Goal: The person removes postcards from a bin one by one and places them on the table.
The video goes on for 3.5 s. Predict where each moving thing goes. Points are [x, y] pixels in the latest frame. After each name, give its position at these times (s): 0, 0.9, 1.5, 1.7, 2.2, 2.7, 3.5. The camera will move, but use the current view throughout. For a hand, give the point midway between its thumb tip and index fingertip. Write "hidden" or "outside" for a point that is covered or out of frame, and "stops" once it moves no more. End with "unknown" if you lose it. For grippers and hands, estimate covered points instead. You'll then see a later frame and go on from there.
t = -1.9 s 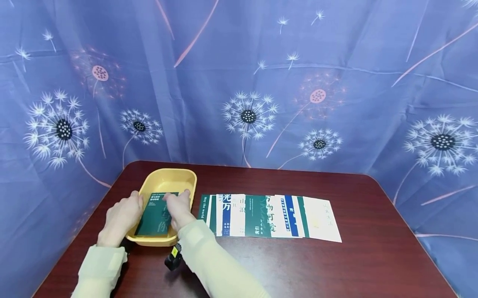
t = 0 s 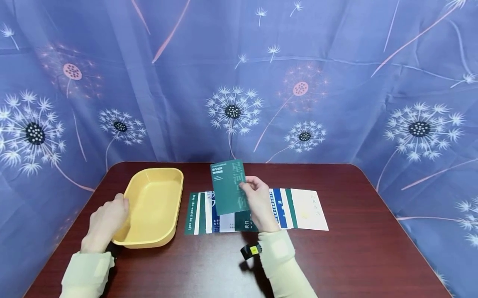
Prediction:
dark green postcard: [230, 187] [280, 188] [316, 197] [317, 203] [314, 208] stops
right hand: [242, 182] [292, 183] [330, 194] [331, 199] stops

